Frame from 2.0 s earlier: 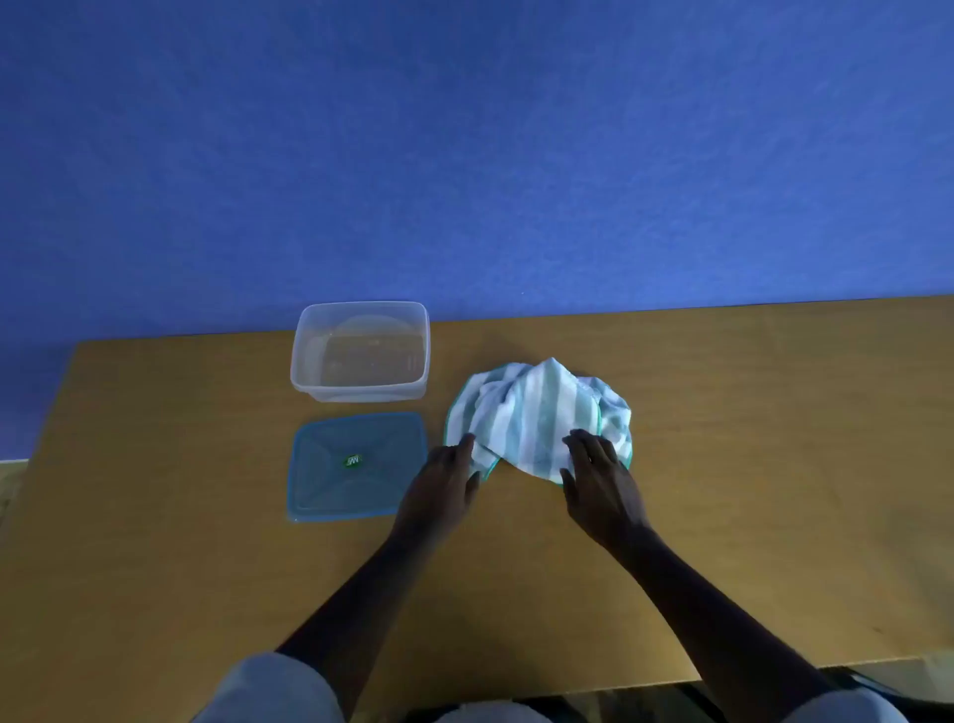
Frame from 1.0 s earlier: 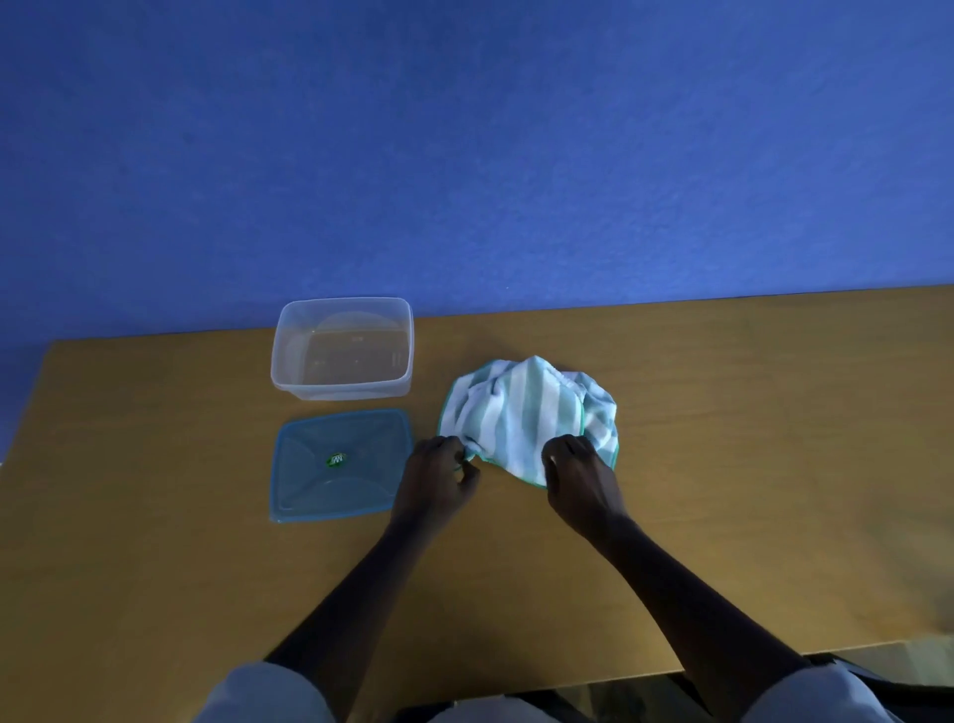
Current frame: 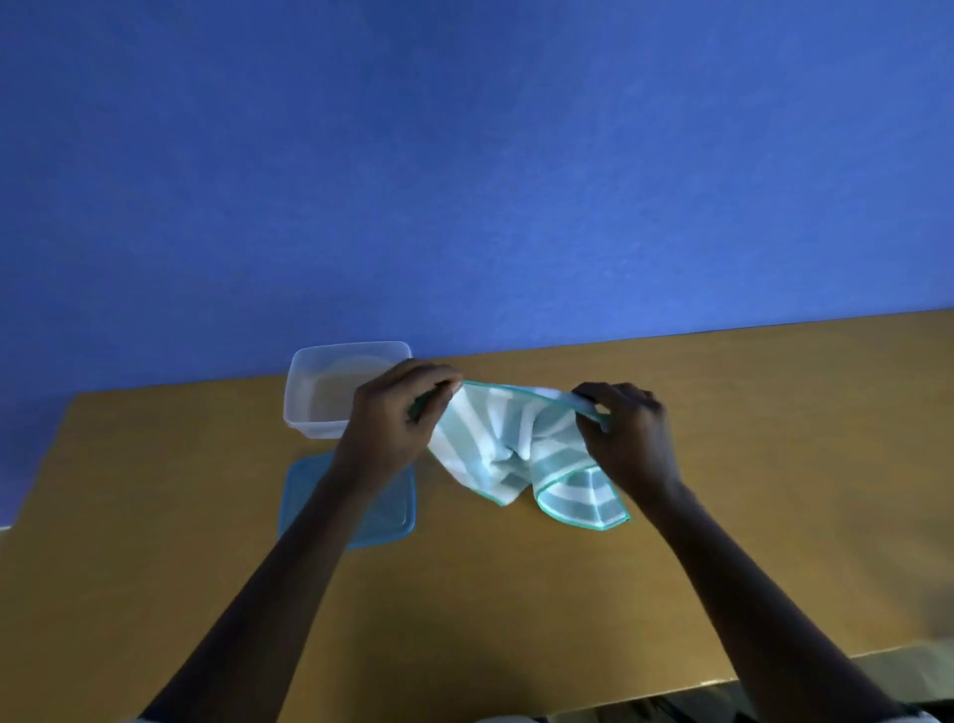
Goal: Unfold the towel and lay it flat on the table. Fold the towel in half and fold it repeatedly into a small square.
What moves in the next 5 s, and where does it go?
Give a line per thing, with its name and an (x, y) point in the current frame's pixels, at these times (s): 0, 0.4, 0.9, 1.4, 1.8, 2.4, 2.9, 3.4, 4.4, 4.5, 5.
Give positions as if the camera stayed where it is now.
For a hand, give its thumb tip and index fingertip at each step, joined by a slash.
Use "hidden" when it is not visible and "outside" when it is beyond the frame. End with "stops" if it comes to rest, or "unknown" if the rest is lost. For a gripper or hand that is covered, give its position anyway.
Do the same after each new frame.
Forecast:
green and white striped towel: (525, 444) (551, 419) (571, 376) (555, 338) (569, 243) (588, 378) (560, 495) (558, 493) (552, 487) stops
left hand: (448, 380)/(452, 372) (460, 377)/(432, 354) (395, 268)/(400, 257) (399, 206)/(398, 195) (407, 94)/(407, 91) (439, 371)/(440, 362) (449, 452)/(452, 451) (444, 453)/(456, 449) (466, 456)/(454, 429) (472, 454)/(457, 434) (495, 466)/(484, 440)
right hand: (589, 423)/(579, 397) (646, 361)/(659, 358) (760, 304)/(758, 292) (743, 210)/(738, 204) (794, 112)/(793, 109) (750, 322)/(744, 316) (675, 439)/(672, 434) (651, 445)/(635, 428) (616, 444)/(615, 412) (617, 448)/(614, 413) (578, 465)/(583, 448)

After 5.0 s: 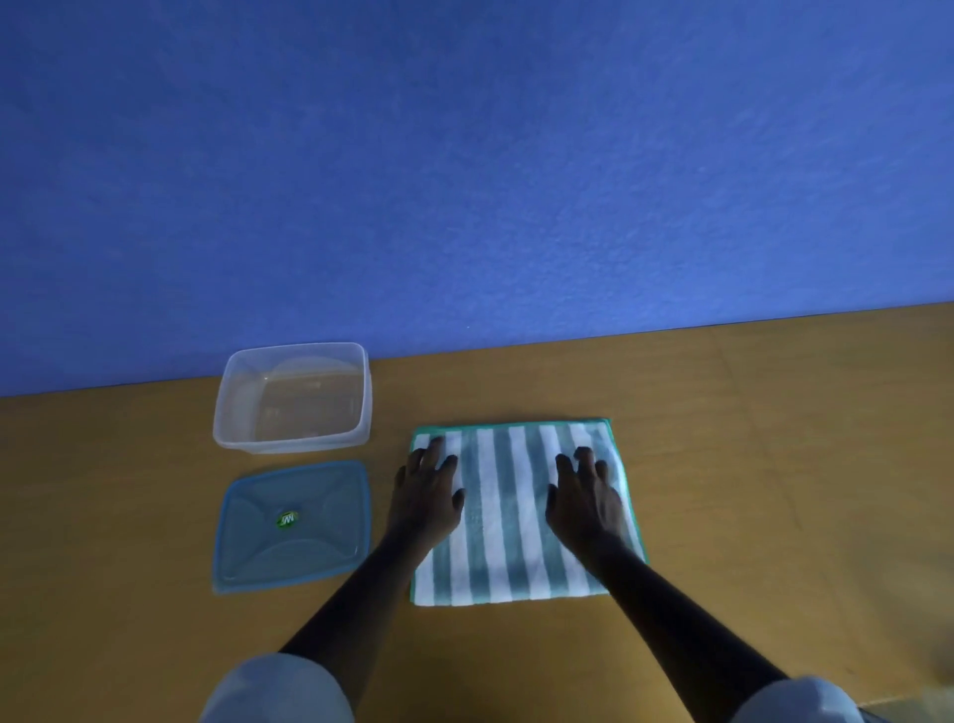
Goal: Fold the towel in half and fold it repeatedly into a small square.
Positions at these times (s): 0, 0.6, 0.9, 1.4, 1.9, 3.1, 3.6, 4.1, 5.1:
green and white striped towel: (522, 510) (521, 500) (513, 497) (511, 495) (512, 498) (516, 457) (519, 460) (513, 461) (510, 472)
left hand: (461, 488)/(451, 457) (444, 499)/(433, 496) (457, 535)/(437, 522) (431, 523)/(413, 513) (440, 542)/(420, 532) (435, 484)/(434, 467) (448, 465)/(439, 473) (440, 432)/(436, 436) (458, 481)/(428, 449)
right hand: (555, 489)/(562, 468) (543, 492)/(543, 449) (529, 474)/(498, 431) (518, 509)/(510, 476) (567, 529)/(581, 502) (600, 506)/(591, 490) (594, 491)/(599, 498) (588, 457)/(592, 456) (582, 466)/(597, 455)

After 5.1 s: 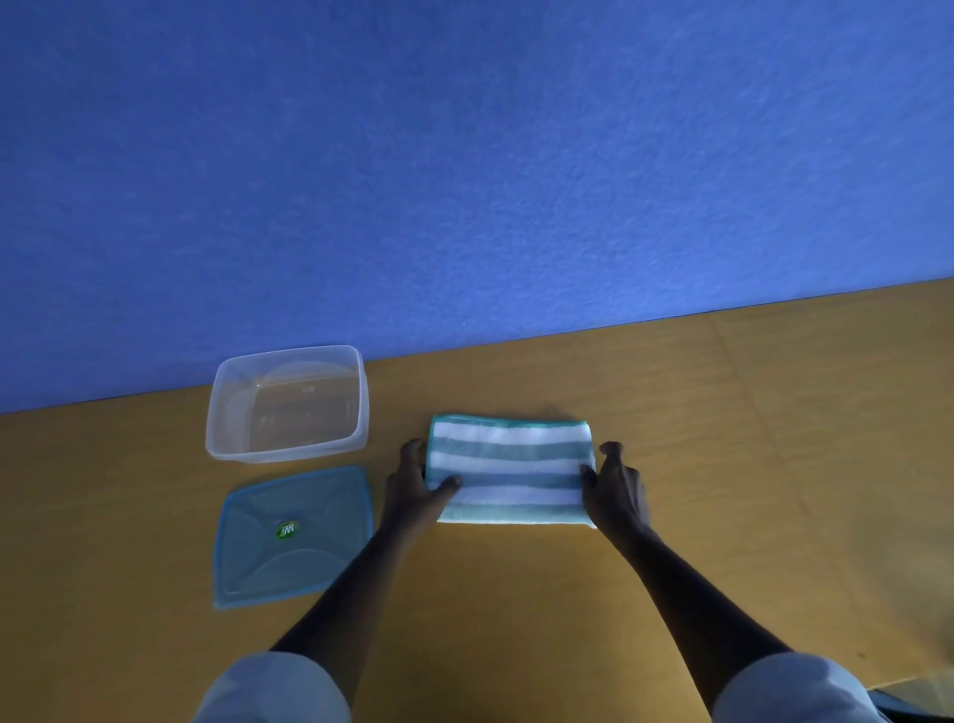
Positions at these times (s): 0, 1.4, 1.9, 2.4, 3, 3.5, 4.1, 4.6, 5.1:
green and white striped towel: (513, 471) (488, 499) (485, 504) (484, 508) (481, 520) (474, 424) (490, 489) (489, 499) (485, 510)
left hand: (460, 483)/(428, 451) (491, 522)/(469, 484) unknown
right hand: (585, 462)/(600, 450) (518, 489)/(527, 471) (497, 517)/(506, 466) (506, 518)/(528, 471) (509, 503)/(521, 509) (509, 422)/(514, 417) (532, 516)/(524, 521) (519, 497)/(520, 488) (516, 506)/(517, 481)

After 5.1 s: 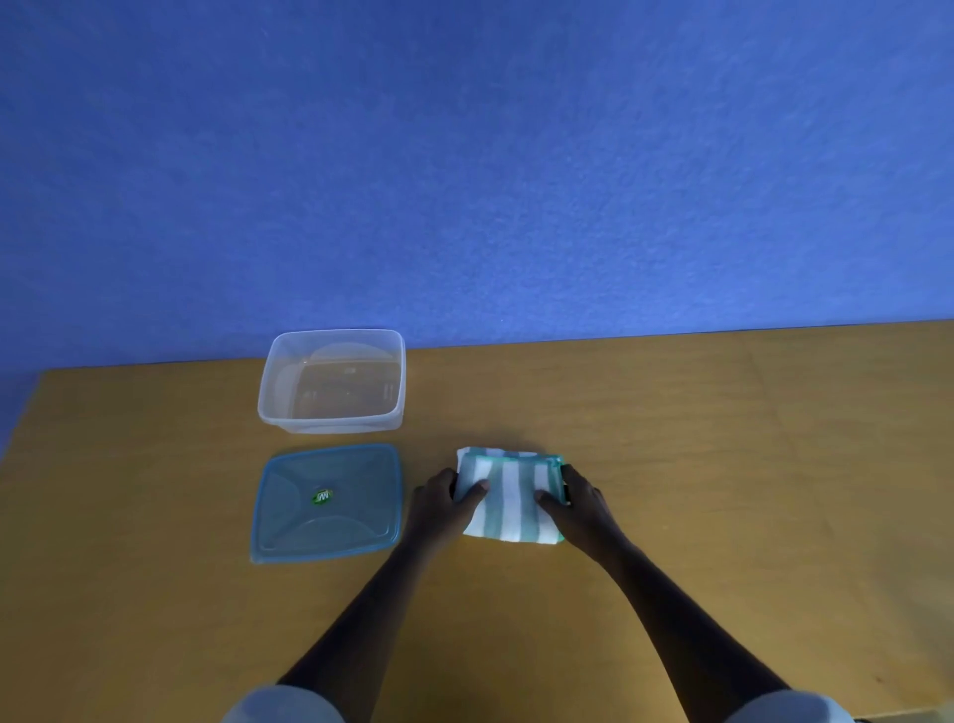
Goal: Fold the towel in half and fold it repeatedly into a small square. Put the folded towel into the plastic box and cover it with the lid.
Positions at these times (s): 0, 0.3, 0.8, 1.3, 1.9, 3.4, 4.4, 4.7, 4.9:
green and white striped towel: (511, 495) (510, 497) (510, 495) (512, 490) (507, 479) (323, 370) (334, 382) (323, 390) (323, 390)
left hand: (484, 482)/(464, 497) (480, 483)/(464, 481) (473, 473)/(459, 487) (479, 463)/(459, 482) (478, 453)/(468, 477) (295, 374)/(301, 345) (316, 392)/(318, 366) (315, 372)/(313, 354) (299, 358)/(302, 349)
right hand: (541, 494)/(543, 472) (541, 504)/(541, 466) (549, 469)/(554, 481) (552, 464)/(561, 499) (551, 453)/(558, 474) (360, 381)/(350, 360) (359, 399)/(358, 405) (354, 383)/(348, 364) (352, 360)/(343, 349)

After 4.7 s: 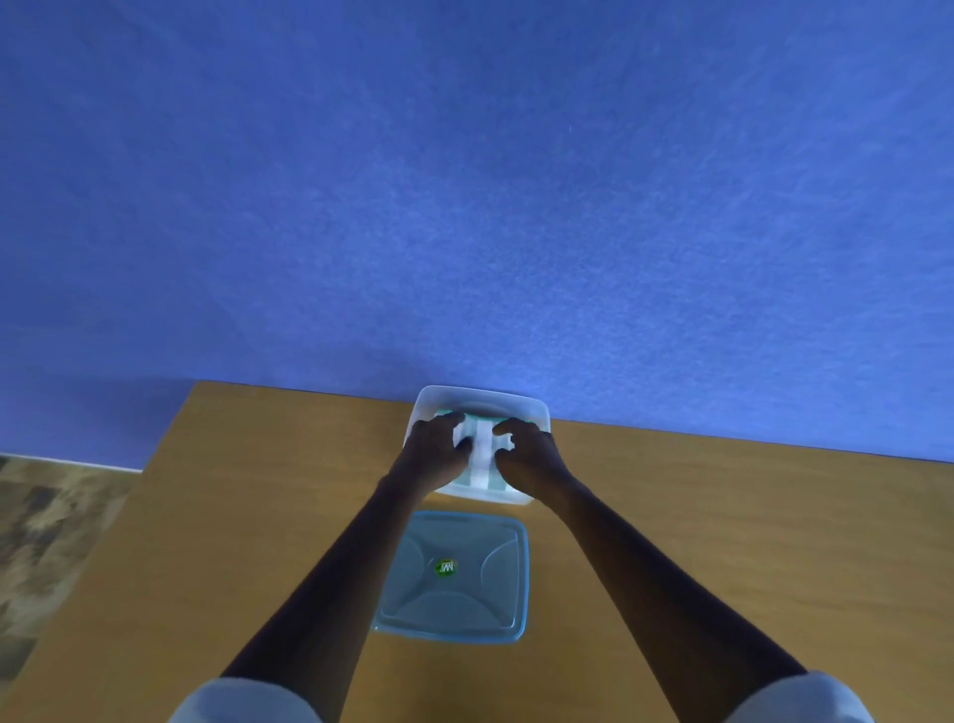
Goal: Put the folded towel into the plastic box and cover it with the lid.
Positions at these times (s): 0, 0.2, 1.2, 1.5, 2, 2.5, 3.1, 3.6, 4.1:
blue plastic lid: (450, 574) (450, 574) (453, 574) (453, 576) (470, 525) (478, 442) (476, 437) (477, 445) (478, 449)
left hand: (467, 436)/(460, 414) (461, 422)/(461, 411) (385, 563)/(369, 547) (380, 562)/(383, 557) (387, 515)/(393, 502) (400, 428)/(413, 415) (408, 419)/(417, 417) (406, 421)/(413, 420) (412, 425)/(410, 425)
right hand: (507, 456)/(497, 432) (517, 435)/(505, 419) (524, 573)/(531, 591) (523, 592)/(524, 599) (548, 538)/(554, 522) (548, 444)/(555, 440) (546, 426)/(543, 429) (544, 435)/(540, 439) (543, 444)/(541, 444)

